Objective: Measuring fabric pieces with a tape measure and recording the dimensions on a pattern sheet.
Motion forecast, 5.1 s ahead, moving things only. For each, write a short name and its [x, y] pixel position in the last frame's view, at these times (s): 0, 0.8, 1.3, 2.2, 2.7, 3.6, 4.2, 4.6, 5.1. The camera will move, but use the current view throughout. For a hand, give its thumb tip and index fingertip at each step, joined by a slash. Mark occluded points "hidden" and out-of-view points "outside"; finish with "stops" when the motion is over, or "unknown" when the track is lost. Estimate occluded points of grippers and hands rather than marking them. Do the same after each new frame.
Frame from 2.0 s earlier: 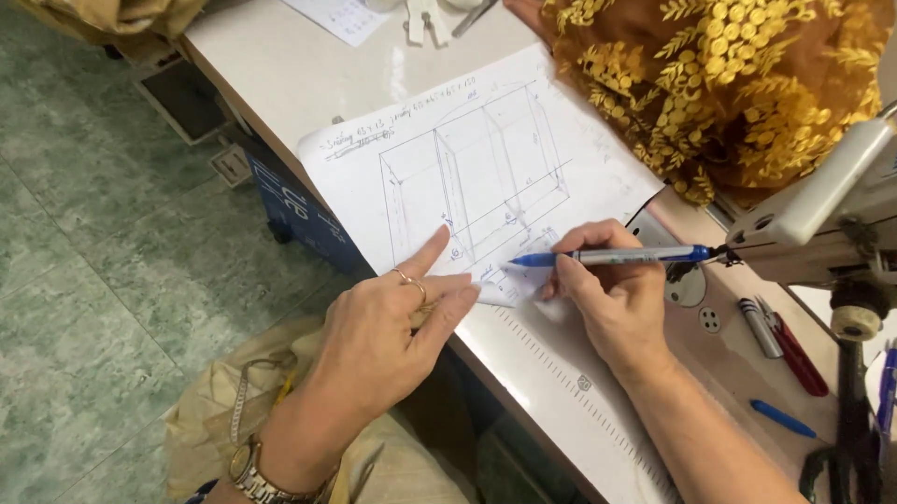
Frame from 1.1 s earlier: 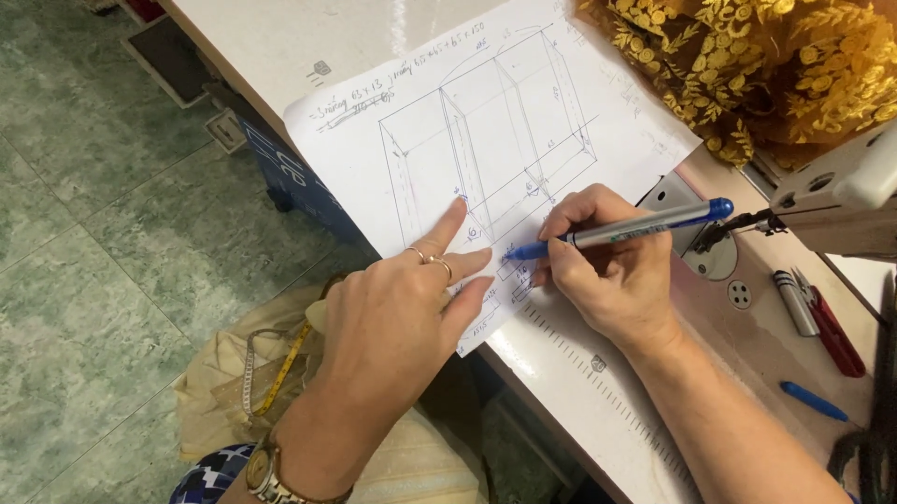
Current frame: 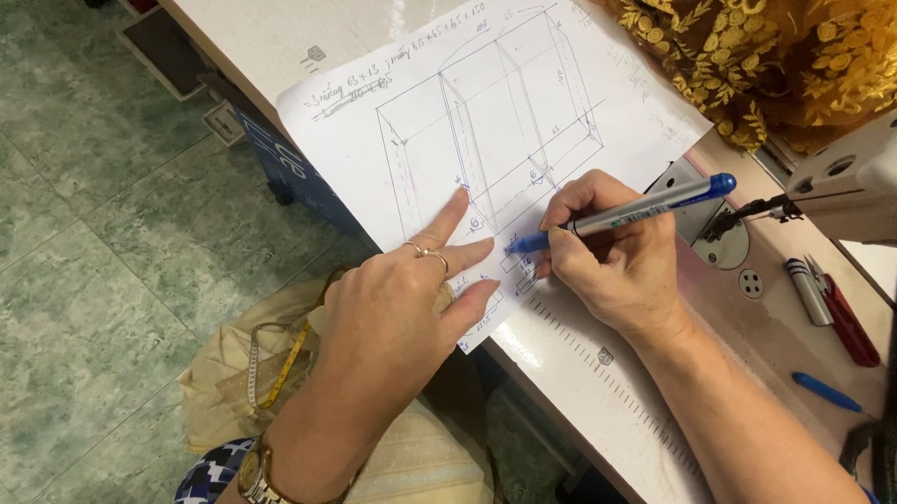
blue and silver pen: [622, 214] [662, 181] [589, 156] [575, 128] stops
white pattern sheet with sketch: [488, 146] [489, 119] [457, 202] stops
yellow and white tape measure: [286, 364] [307, 341] [326, 318] hidden hidden hidden hidden hidden hidden
small yellow striped fabric piece: hidden hidden [296, 463] hidden outside outside outside hidden hidden
left hand: [488, 290]/[486, 252] [460, 251]/[464, 209] [263, 216]/[337, 235] unknown
right hand: [553, 232]/[549, 233] [622, 140]/[611, 130] [621, 160]/[632, 114] outside unknown

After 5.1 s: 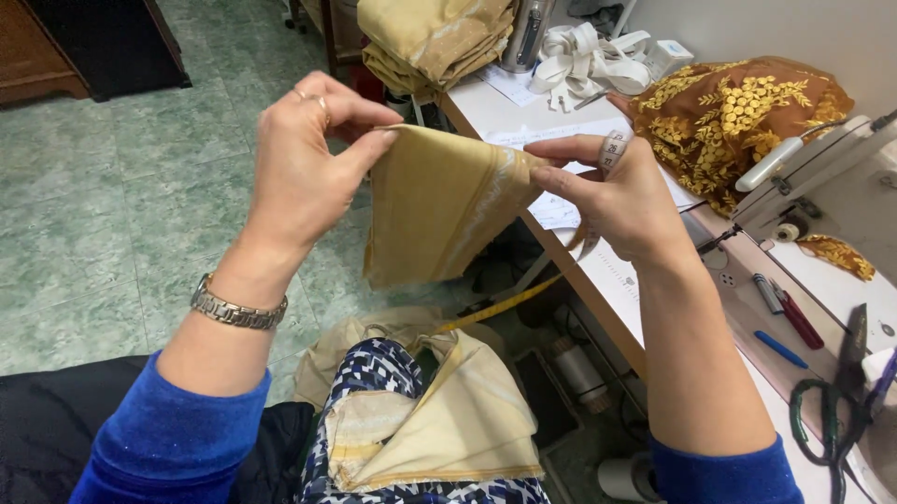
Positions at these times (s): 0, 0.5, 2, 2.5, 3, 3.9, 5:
yellow and white tape measure: [582, 238] [509, 142] hidden [585, 326] [614, 405] outside [328, 297]
small yellow striped fabric piece: [442, 203] [426, 230] outside hidden hidden hidden [374, 15]
long yellow striped fabric piece: [442, 413] [442, 413] [442, 413] [442, 413] [442, 413] [429, 391] [417, 262]
left hand: [394, 130]/[398, 118] [455, 203]/[444, 132] outside [484, 323]/[497, 299] [449, 319]/[461, 323] outside [357, 235]/[354, 248]
right hand: [531, 173]/[527, 158] [473, 172]/[479, 172] unknown

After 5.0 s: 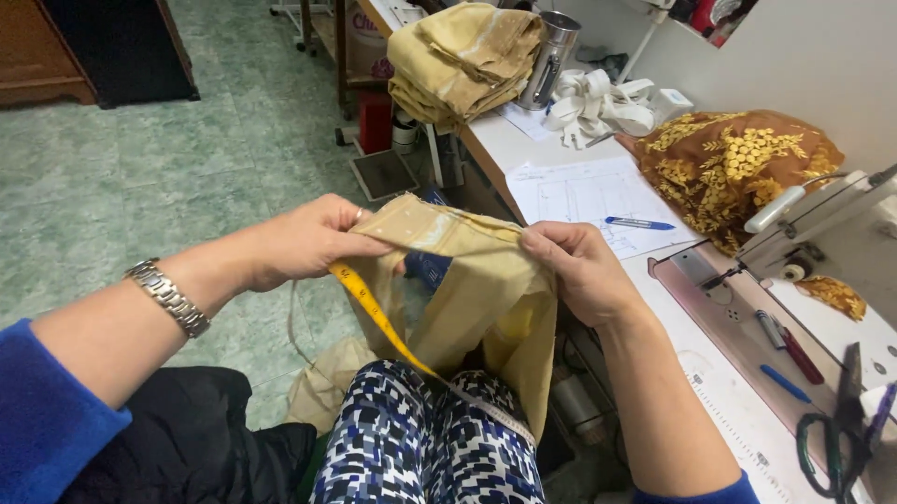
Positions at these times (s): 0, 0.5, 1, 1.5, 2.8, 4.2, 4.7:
yellow and white tape measure: [373, 311] [401, 333] [394, 336] [414, 344] [271, 261] [385, 339] [242, 257]
long yellow striped fabric piece: [469, 280] [447, 311] [443, 315] [452, 320] [505, 282] [463, 301] [464, 267]
left hand: [404, 252]/[401, 264] [445, 276]/[447, 274] [434, 282]/[437, 277] [451, 298]/[439, 261] [207, 159]/[169, 178] [427, 304]/[430, 283] [240, 159]/[234, 166]
right hand: [520, 238]/[516, 252] [452, 243]/[439, 257] [461, 280]/[460, 279] [462, 282]/[455, 292] [741, 247]/[742, 254] [463, 192]/[454, 233] [634, 158]/[642, 205]

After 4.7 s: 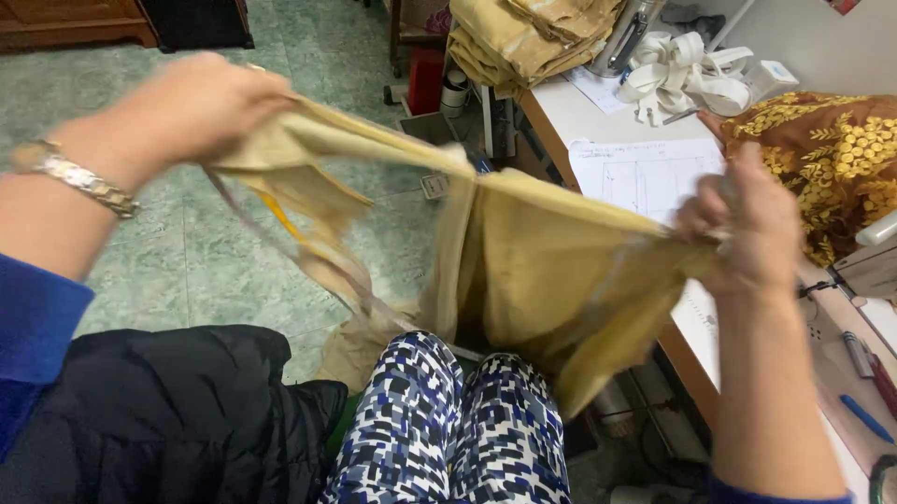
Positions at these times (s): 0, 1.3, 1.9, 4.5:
yellow and white tape measure: [283, 221] hidden [383, 308] hidden
long yellow striped fabric piece: [512, 252] [521, 228] [481, 291] [443, 292]
left hand: [287, 116]/[280, 123] [415, 264]/[431, 276] [437, 254]/[434, 250] [395, 223]/[418, 185]
right hand: [741, 148]/[740, 206] [612, 65]/[569, 99] [499, 242]/[507, 250] [485, 218]/[518, 257]

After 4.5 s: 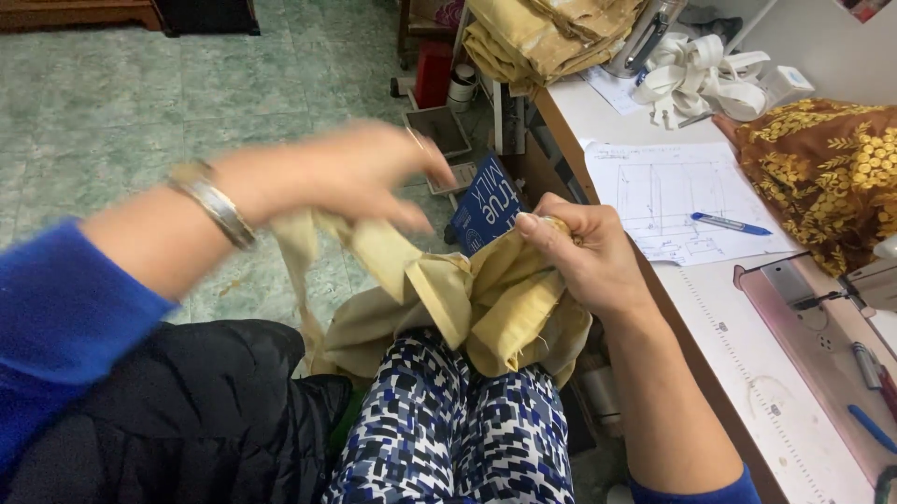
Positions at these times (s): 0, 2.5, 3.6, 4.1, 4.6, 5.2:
yellow and white tape measure: hidden [263, 279] [280, 205] [356, 231] [321, 218] [361, 243]
long yellow striped fabric piece: [469, 294] [460, 323] [549, 276] [434, 317] [453, 284] [476, 337]
left hand: [423, 223]/[445, 184] [246, 54]/[248, 52] [297, 71]/[287, 94] [434, 81]/[440, 110] [328, 34]/[301, 65] [511, 285]/[512, 245]
right hand: [516, 222]/[548, 262] [493, 273]/[499, 296] [752, 264]/[736, 264] [420, 309]/[439, 262] [489, 263]/[480, 276] [525, 270]/[514, 284]

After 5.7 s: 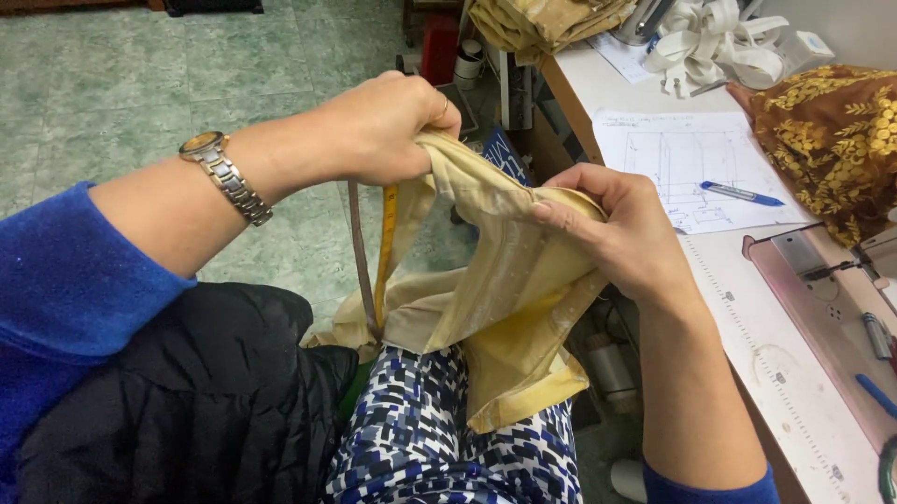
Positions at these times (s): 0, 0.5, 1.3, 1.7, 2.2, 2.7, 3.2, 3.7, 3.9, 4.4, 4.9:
yellow and white tape measure: [388, 235] [376, 241] [392, 286] [397, 307] hidden hidden hidden hidden hidden hidden hidden
long yellow striped fabric piece: [505, 273] [496, 266] [472, 306] [489, 321] [505, 322] [503, 302] [530, 311] [510, 320] stops
blue seam ripper: [876, 395] [876, 395] [876, 395] [876, 395] [876, 395] [877, 370] [878, 345] [558, 296] [606, 293] [586, 294] [578, 269]
left hand: [417, 156]/[426, 171] [434, 141]/[445, 163] [488, 250]/[480, 256] [519, 270]/[495, 273] [526, 269]/[477, 263] [455, 244]/[438, 241] [514, 264]/[500, 260] [527, 273]/[521, 269] [526, 275]/[522, 270] [496, 270]/[497, 248] [516, 269]/[516, 256]
right hand: [532, 204]/[537, 206] [542, 198]/[538, 224] [500, 227]/[483, 240] [523, 247]/[532, 285] [532, 251]/[533, 282] [869, 376]/[854, 353] [850, 349]/[865, 344] [551, 314]/[532, 281] [564, 287]/[550, 255] [529, 278]/[535, 298] [569, 272]/[534, 248]

